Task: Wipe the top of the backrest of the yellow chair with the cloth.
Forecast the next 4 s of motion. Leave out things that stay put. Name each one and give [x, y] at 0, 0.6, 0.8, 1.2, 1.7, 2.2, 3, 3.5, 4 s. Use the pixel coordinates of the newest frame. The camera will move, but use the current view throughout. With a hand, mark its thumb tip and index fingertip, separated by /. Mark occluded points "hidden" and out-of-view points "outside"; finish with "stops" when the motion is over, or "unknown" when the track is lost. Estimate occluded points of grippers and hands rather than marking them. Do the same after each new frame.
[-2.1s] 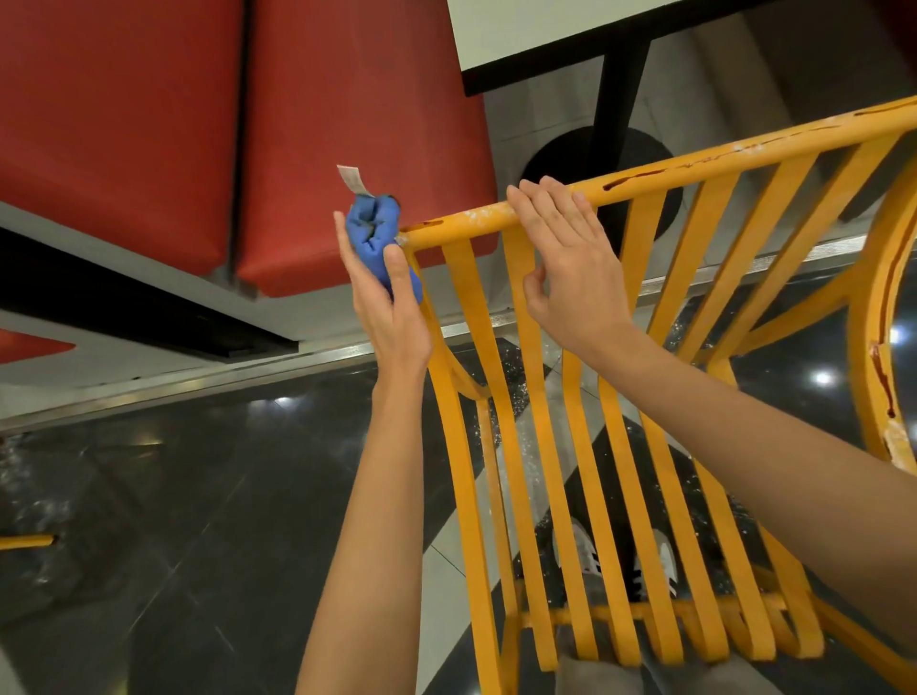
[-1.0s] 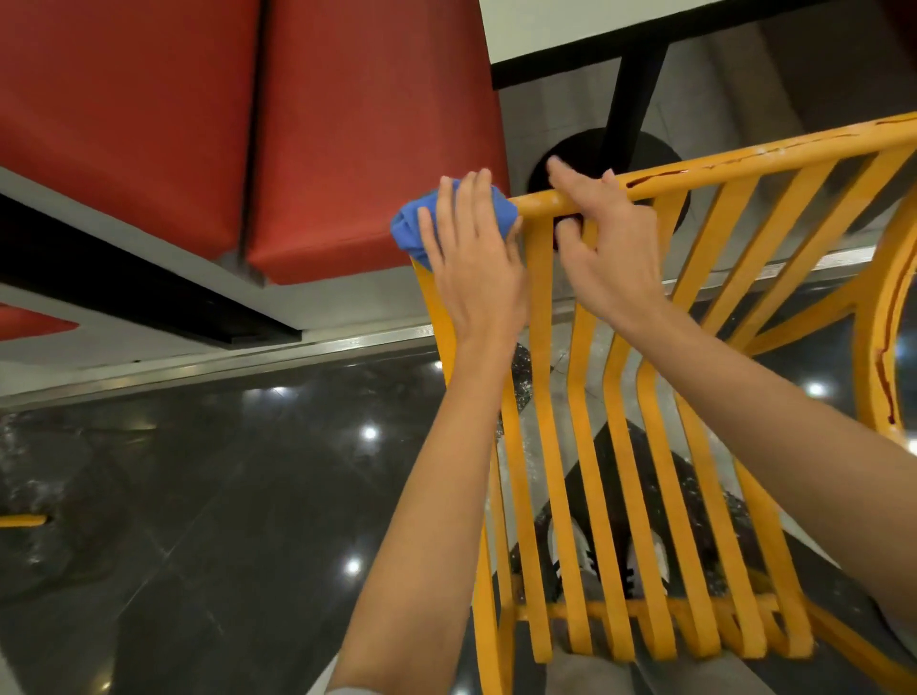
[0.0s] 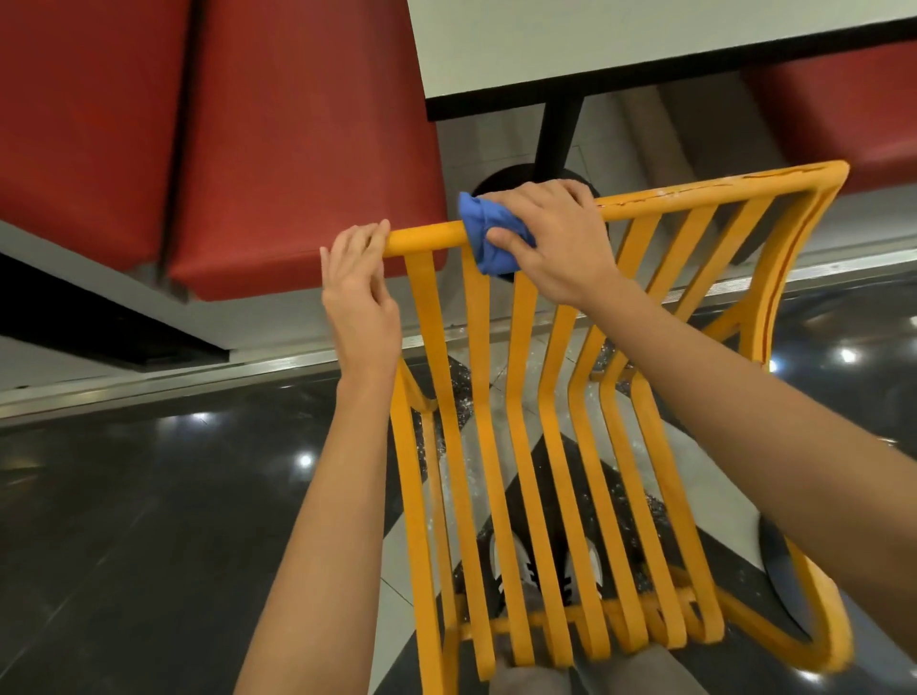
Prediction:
blue cloth: [496, 232] [514, 224] [455, 236] [492, 231] [446, 237] [613, 208] [575, 213] [744, 181] [610, 210]
left hand: [368, 268]/[375, 222] [367, 274]/[378, 225] [365, 275]/[375, 224] [363, 270]/[373, 228] [375, 266]/[377, 224] [492, 223]/[479, 200] [517, 216]/[531, 190] stops
right hand: [493, 225]/[489, 197] [505, 181]/[517, 201] [428, 257]/[445, 196] [484, 248]/[482, 194] [445, 244]/[437, 212] [609, 200]/[607, 184] [583, 199]/[577, 194] [756, 161]/[750, 171] [605, 232]/[608, 183]

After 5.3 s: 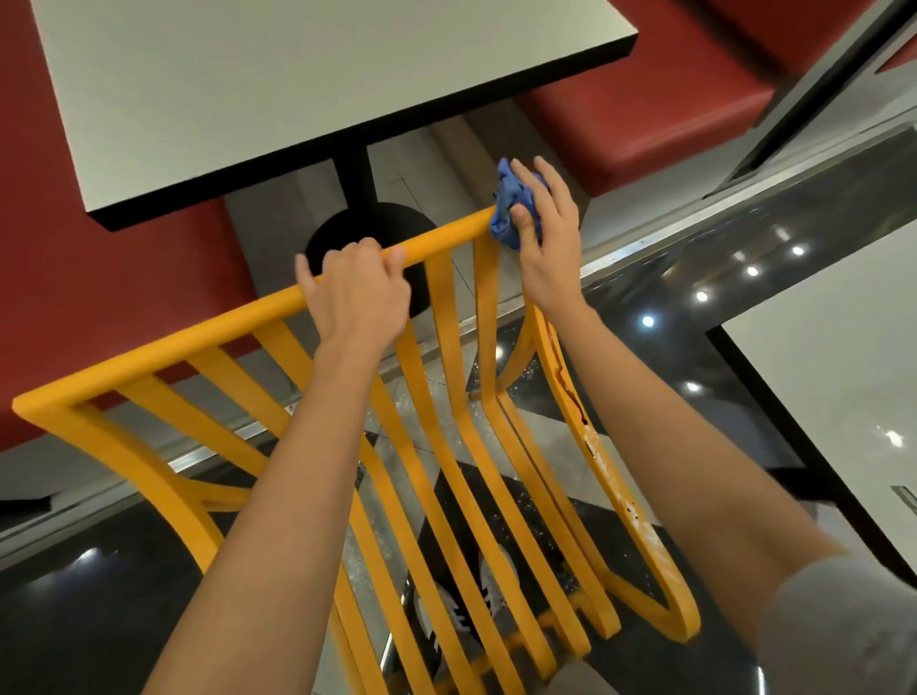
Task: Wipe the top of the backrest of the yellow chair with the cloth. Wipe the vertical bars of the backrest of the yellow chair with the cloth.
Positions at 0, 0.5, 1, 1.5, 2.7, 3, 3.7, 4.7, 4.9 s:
blue cloth: [513, 203] [539, 254] [541, 309] [549, 225] [536, 231] [535, 279] [567, 379] [550, 364] [550, 367]
left hand: [386, 243]/[383, 255] [464, 223]/[460, 204] [465, 223]/[462, 204] [467, 224]/[463, 200] [469, 222]/[460, 201] [470, 223]/[465, 202] [553, 371]/[587, 332] [540, 303]/[547, 298] [547, 302]/[545, 297]
right hand: [517, 206]/[519, 175] [542, 237]/[546, 231] [541, 293]/[549, 285] [557, 210]/[536, 219] [533, 229]/[535, 207] [533, 272]/[541, 269] [562, 377]/[576, 355] [548, 376]/[559, 346] [547, 388]/[566, 354]

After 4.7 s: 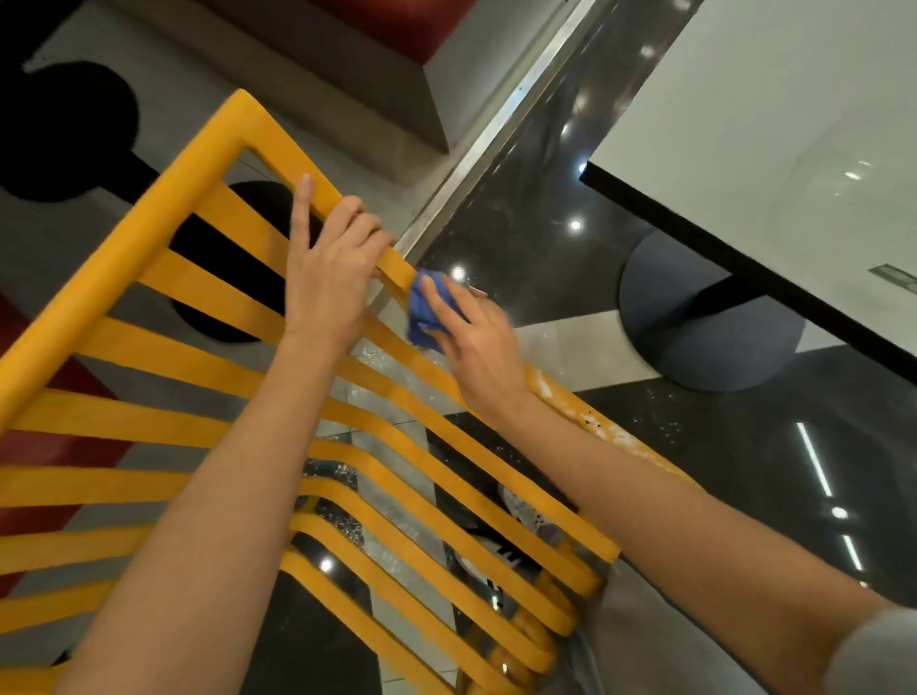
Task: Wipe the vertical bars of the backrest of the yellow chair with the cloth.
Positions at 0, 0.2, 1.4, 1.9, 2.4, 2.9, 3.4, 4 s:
blue cloth: [431, 308] [437, 309] [602, 428] [601, 430] [592, 421] [653, 467] [698, 509] [665, 476]
left hand: [371, 245]/[382, 232] [376, 240]/[381, 231] [497, 351]/[506, 321] [493, 353]/[503, 327] [495, 353]/[503, 327] [490, 352]/[501, 326] [484, 354]/[501, 327] [482, 354]/[500, 326]
right hand: [435, 324]/[432, 281] [447, 334]/[446, 285] [608, 443]/[608, 399] [605, 442]/[606, 398] [596, 438]/[596, 394] [661, 492]/[662, 445] [700, 528]/[720, 481] [664, 481]/[671, 439]

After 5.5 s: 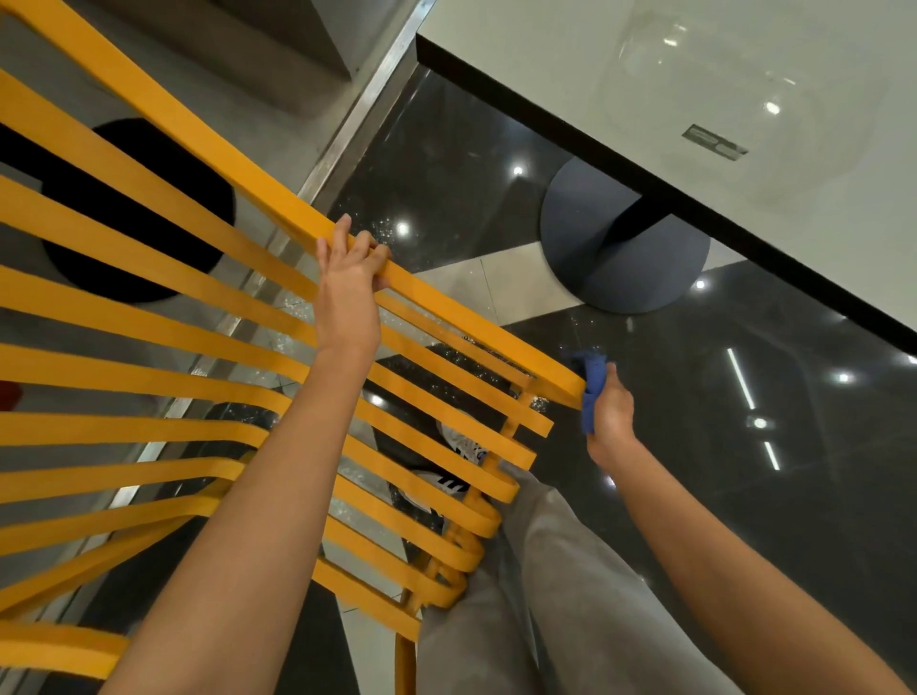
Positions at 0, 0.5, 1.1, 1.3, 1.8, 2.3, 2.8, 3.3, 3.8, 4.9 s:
blue cloth: [592, 387] [459, 319] [422, 289] [426, 290] [394, 272] [355, 249] [442, 302] [258, 184] [95, 36] [443, 306]
left hand: [363, 275]/[379, 244] [360, 272]/[377, 242] [463, 308]/[463, 283] [467, 323]/[469, 294] [439, 304]/[435, 287] [408, 315]/[392, 245] [425, 338]/[469, 284] [278, 236]/[301, 161] [137, 97]/outside [442, 345]/[464, 283]
right hand: [609, 365]/[592, 372] [459, 316]/[475, 297] [459, 342]/[487, 305] [495, 355]/[499, 317] [500, 355]/[496, 317] [498, 353]/[495, 315] [497, 358]/[499, 316] [499, 357]/[501, 315] [500, 357]/[496, 318] [504, 360]/[505, 323]

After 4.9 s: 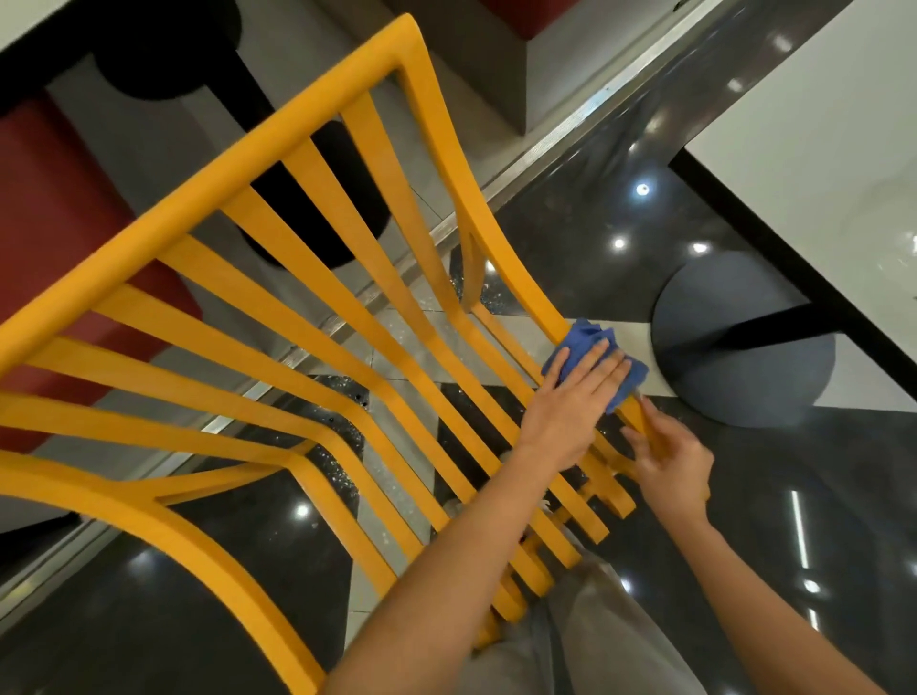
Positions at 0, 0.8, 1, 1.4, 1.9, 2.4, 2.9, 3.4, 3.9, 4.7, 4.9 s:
blue cloth: [595, 365] [482, 242] [534, 309] [404, 253] [428, 91] [429, 138] [429, 155] [516, 288] [541, 327] [347, 121] [350, 149]
left hand: [580, 399]/[622, 352] [488, 278]/[493, 213] [509, 288]/[502, 258] [435, 275]/[411, 202] [194, 157]/[202, 130] [186, 160]/[203, 139] [185, 161]/[202, 140] [191, 161]/[206, 138] [195, 162]/[205, 139] [62, 285]/[61, 258] [65, 286]/[64, 259]
right hand: [631, 432]/[644, 398] [623, 433]/[637, 399] [585, 347]/[614, 310] [415, 227]/[398, 222] [406, 89]/[427, 58] [412, 133]/[433, 130] [414, 132]/[431, 145] [507, 293]/[513, 277] [533, 323]/[536, 315] [334, 100]/[353, 116] [340, 128]/[348, 128]

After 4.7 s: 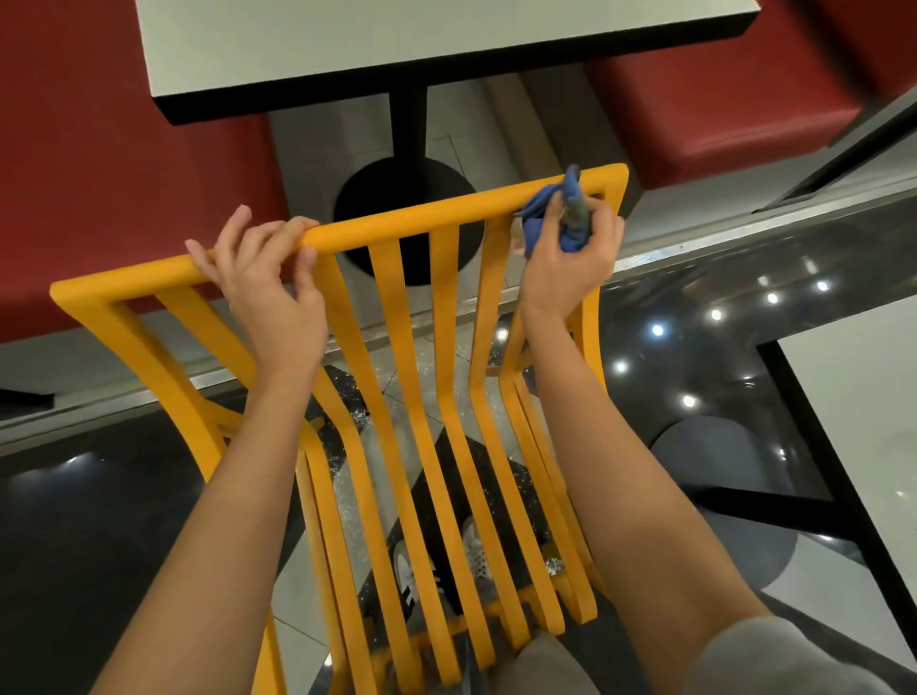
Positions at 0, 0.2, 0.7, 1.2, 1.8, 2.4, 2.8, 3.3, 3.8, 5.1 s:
blue cloth: [556, 218] [545, 236] [540, 251] [555, 278] [407, 210] [393, 215] [325, 213] [288, 231] [265, 239] [159, 378]
left hand: [303, 238]/[307, 216] [303, 239]/[306, 217] [303, 237]/[308, 218] [303, 243]/[308, 219] [304, 244]/[307, 221] [286, 254]/[305, 212] [330, 202]/[288, 141] [298, 254]/[281, 217] [268, 271]/[245, 206] [175, 388]/[107, 367]
right hand: [557, 202]/[560, 216] [546, 219]/[553, 222] [549, 236]/[548, 252] [563, 261]/[566, 276] [403, 224]/[407, 189] [382, 225]/[389, 200] [325, 267]/[332, 159] [422, 221]/[404, 198] [424, 216]/[404, 197] [274, 306]/[202, 231]

